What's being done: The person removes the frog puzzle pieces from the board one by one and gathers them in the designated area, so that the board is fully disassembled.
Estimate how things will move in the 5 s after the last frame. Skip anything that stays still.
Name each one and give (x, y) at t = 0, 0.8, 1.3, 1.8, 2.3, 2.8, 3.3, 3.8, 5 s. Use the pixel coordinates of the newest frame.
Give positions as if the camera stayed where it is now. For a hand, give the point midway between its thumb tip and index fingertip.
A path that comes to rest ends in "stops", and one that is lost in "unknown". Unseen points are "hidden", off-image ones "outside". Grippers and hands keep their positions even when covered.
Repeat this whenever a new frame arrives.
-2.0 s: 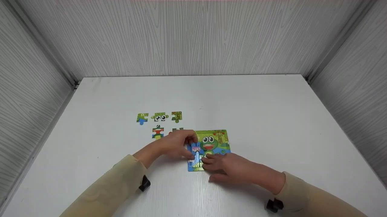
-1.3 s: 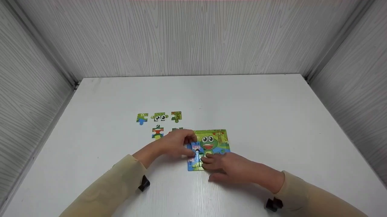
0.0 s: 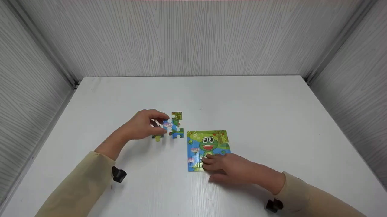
blue and green puzzle piece with pink lotus: (170, 125) (142, 125) (139, 130) (140, 132) stops
left hand: (166, 123) (138, 123) (135, 127) (136, 130) (136, 130) (136, 131) (136, 131) (136, 131) (139, 124)

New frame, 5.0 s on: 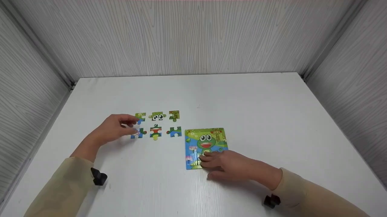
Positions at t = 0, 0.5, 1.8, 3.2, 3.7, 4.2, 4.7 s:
left hand: (137, 123) (167, 125) (214, 149) stops
right hand: (201, 168) (206, 164) (227, 166) stops

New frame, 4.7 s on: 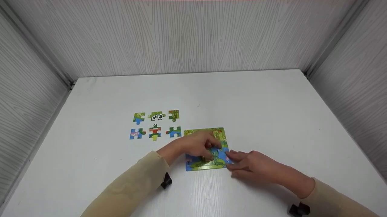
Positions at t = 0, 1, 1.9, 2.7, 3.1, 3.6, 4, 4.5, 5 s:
blue pond corner puzzle piece with lily pad: (220, 156) (222, 157) (222, 149) (185, 136) (173, 140) (173, 149) (175, 151) stops
left hand: (215, 150) (216, 150) (214, 142) (180, 129) (168, 135) (169, 142) (171, 144) stops

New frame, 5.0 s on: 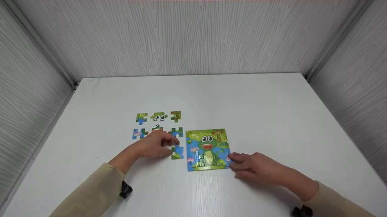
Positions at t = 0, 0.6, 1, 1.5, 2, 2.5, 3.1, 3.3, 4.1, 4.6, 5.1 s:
left hand: (174, 146) (173, 146) (173, 143) (186, 140) (205, 153) (204, 156) stops
right hand: (230, 168) (229, 168) (229, 168) (229, 168) (229, 167) (226, 167) (221, 169) stops

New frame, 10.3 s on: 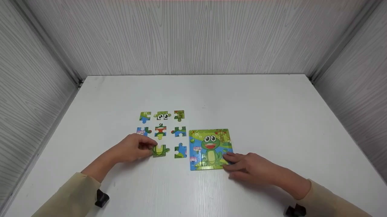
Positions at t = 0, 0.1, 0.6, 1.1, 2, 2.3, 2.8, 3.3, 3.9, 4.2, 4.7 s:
left hand: (152, 147) (152, 147) (152, 146) (176, 142) (197, 154) stops

